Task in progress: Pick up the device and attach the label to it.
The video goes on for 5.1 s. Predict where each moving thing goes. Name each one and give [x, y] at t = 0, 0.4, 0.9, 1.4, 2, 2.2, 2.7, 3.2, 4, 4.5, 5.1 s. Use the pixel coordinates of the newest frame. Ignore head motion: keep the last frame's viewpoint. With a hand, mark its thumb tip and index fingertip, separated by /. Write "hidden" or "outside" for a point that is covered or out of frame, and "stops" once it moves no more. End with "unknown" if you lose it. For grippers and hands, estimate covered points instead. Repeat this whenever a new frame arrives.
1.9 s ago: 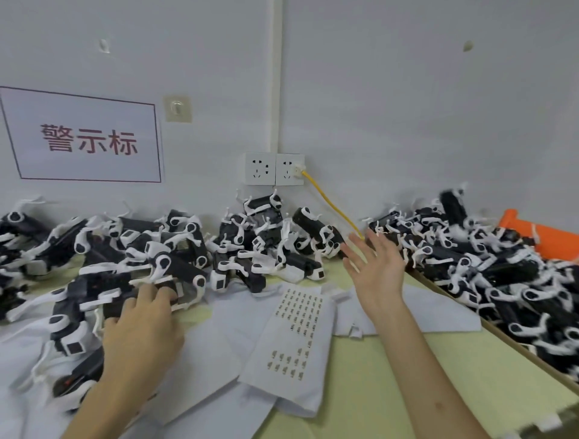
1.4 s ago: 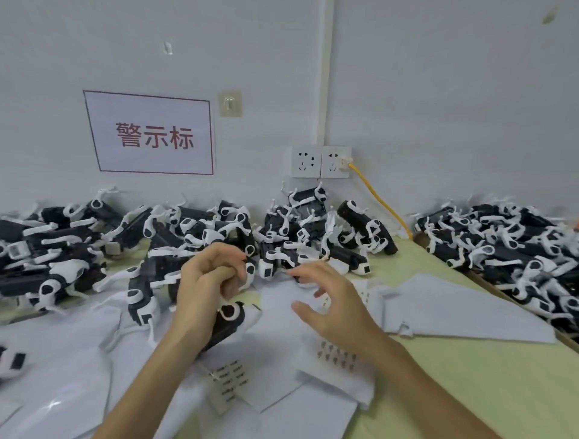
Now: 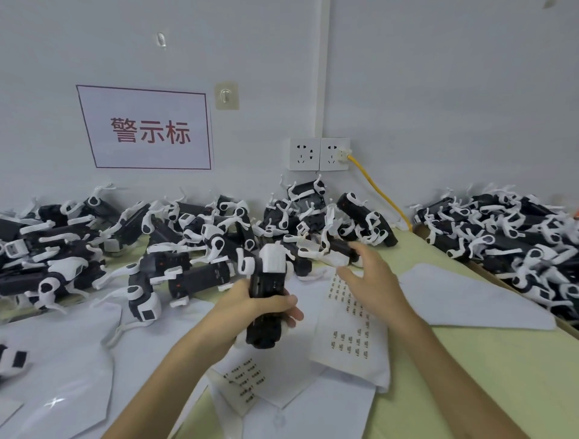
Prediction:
black and white robot dog toy: [266, 297] [289, 321] [290, 327] [294, 341] [263, 290] [262, 291] [261, 288] [261, 288] [259, 290] [258, 288] [256, 287]
white sheet of small labels: [351, 324] [349, 320] [350, 316] [349, 324] [306, 278] [307, 279] [308, 280] [310, 281] [310, 285] [308, 280] [309, 279]
left hand: [296, 301]/[289, 302] [318, 325]/[325, 321] [319, 329]/[333, 324] [335, 346]/[354, 329] [291, 284]/[306, 267] [290, 285]/[304, 269] [286, 277]/[300, 265] [285, 277]/[301, 264] [287, 280]/[302, 263] [282, 274]/[299, 262] [281, 272]/[295, 261]
right hand: [338, 266]/[343, 242] [355, 274]/[348, 255] [357, 250]/[354, 243] [349, 250]/[343, 249] [328, 268]/[325, 254] [328, 272]/[326, 261] [327, 273]/[329, 265] [329, 271]/[326, 261] [328, 270]/[325, 261] [331, 269]/[327, 263] [344, 269]/[328, 252]

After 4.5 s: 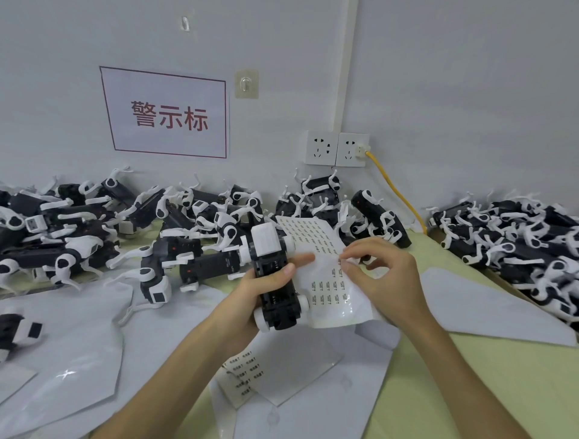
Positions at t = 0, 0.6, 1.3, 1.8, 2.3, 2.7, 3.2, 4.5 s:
black and white robot dog toy: [274, 278] [272, 276] [257, 268] [258, 266] [260, 269] [262, 270] [278, 282] [279, 233]
white sheet of small labels: [326, 273] [327, 272] [330, 288] [335, 276] [334, 279] [337, 278] [341, 278] [393, 284]
left hand: [295, 266]/[312, 256] [295, 265]/[308, 255] [285, 250]/[297, 262] [288, 250]/[297, 260] [288, 252]/[299, 260] [292, 255]/[303, 265] [312, 270]/[319, 280] [262, 235]/[291, 257]
right hand: [344, 265]/[341, 259] [358, 266]/[342, 248] [346, 275]/[319, 239] [342, 257]/[327, 243] [335, 261]/[324, 247] [335, 258]/[326, 253] [330, 262]/[338, 253] [286, 248]/[323, 199]

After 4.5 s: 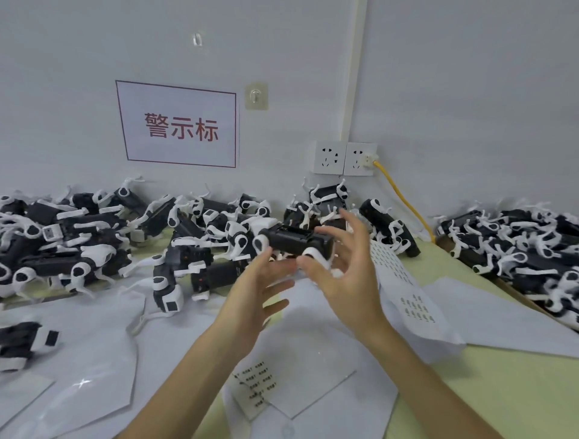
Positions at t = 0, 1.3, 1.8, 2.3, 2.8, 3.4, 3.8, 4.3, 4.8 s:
black and white robot dog toy: [291, 243] [292, 275] [293, 275] [291, 275] [289, 278] [287, 279] [284, 282] [279, 281] [296, 290]
left hand: [275, 245]/[303, 267] [302, 287]/[294, 267] [305, 288]/[291, 271] [307, 287]/[288, 265] [303, 291]/[289, 269] [295, 262]/[303, 273] [297, 270]/[295, 284] [282, 262]/[288, 275] [313, 278]/[312, 291]
right hand: [299, 258]/[335, 210] [302, 269]/[303, 269] [300, 267]/[300, 267] [299, 267]/[298, 268] [297, 270]/[306, 282] [301, 272]/[298, 284] [295, 276]/[293, 289] [301, 268]/[298, 284] [345, 241]/[338, 252]

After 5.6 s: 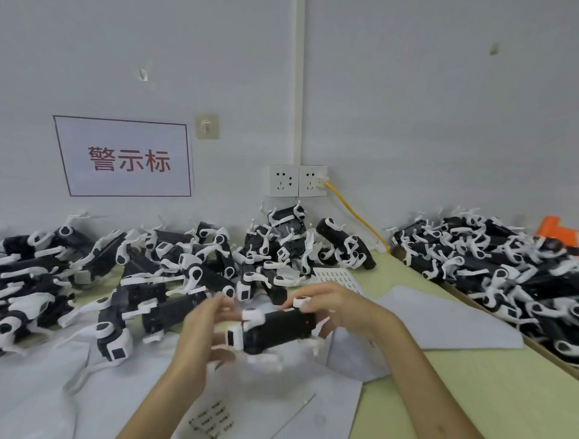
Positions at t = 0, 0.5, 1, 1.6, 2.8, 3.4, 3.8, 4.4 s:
black and white robot dog toy: [274, 329] [428, 228] stops
black and white robot dog toy: [172, 313] [178, 309] [172, 316] [183, 326] [235, 282] [268, 272] [252, 318] [244, 319]
white sheet of small labels: [340, 284] [340, 284] [340, 284] [340, 284] [340, 284] [340, 284] [340, 284] [343, 319]
left hand: [223, 298]/[238, 313] [184, 317]/[154, 279] [153, 338]/[146, 297] [201, 333]/[193, 299] [228, 291]/[242, 306] [246, 289]/[221, 312] [266, 341]/[266, 314] [271, 322]/[270, 322]
right hand: [301, 310]/[284, 309] [379, 245]/[363, 236] [331, 258]/[321, 258] [324, 261]/[316, 264] [237, 320]/[242, 279] [280, 289]/[280, 262] [265, 288]/[257, 277] [349, 294]/[341, 267]

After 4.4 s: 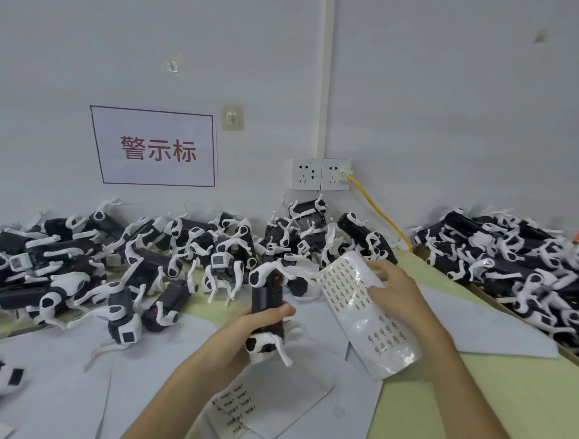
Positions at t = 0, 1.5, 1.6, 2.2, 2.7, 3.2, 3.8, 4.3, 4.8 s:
black and white robot dog toy: [267, 308] [266, 308] [269, 309] [264, 307] [262, 306] [238, 291] [236, 291] [253, 295] [259, 300]
white sheet of small labels: [366, 314] [313, 307] [311, 308] [305, 313] [303, 313] [311, 328] [315, 336] stops
left hand: [294, 312]/[291, 313] [284, 305]/[304, 294] [287, 314]/[305, 301] [284, 301]/[299, 292] [282, 297]/[297, 291] [260, 289]/[260, 284] [260, 284]/[268, 287] [274, 298]/[278, 298] [285, 304]/[292, 300]
right hand: [371, 290]/[363, 262] [328, 278]/[323, 261] [325, 280]/[318, 261] [308, 307]/[304, 296] [307, 306]/[308, 302] [320, 282]/[310, 269] [310, 290]/[291, 262] [310, 275]/[307, 269] [305, 287]/[310, 287]

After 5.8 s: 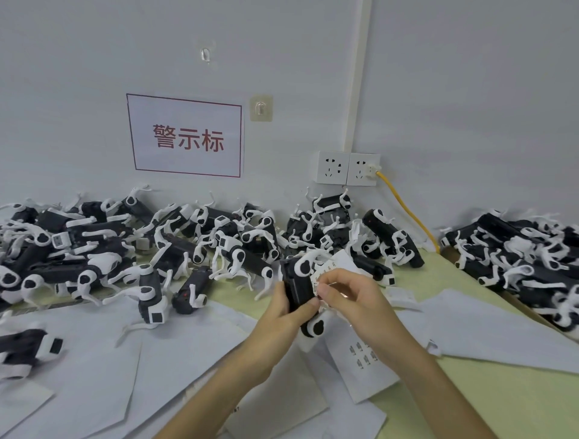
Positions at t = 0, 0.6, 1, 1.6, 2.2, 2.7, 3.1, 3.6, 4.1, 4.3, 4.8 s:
black and white robot dog toy: [303, 294] [306, 300] [305, 301] [307, 300] [314, 306] [285, 291] [308, 319] [506, 172] hidden hidden hidden
black and white robot dog toy: [248, 261] [248, 261] [248, 261] [248, 261] [248, 261] [248, 261] [248, 261] [248, 261] [256, 262] [255, 258] [281, 246]
left hand: [316, 300]/[310, 285] [326, 310]/[311, 289] [327, 309]/[307, 292] [330, 310]/[315, 291] [330, 319]/[327, 294] [305, 286]/[295, 290] [273, 268]/[311, 319] [246, 272]/[227, 257] [243, 279]/[250, 277] [226, 270]/[234, 267] [234, 251]/[247, 248]
right hand: [316, 286]/[314, 290] [317, 288]/[314, 293] [316, 288]/[315, 294] [311, 288]/[321, 296] [320, 291]/[329, 303] [343, 268]/[348, 280] [337, 310]/[318, 291] [516, 226]/[449, 215] [401, 249]/[386, 250] [387, 252]/[376, 256] [361, 265]/[355, 258]

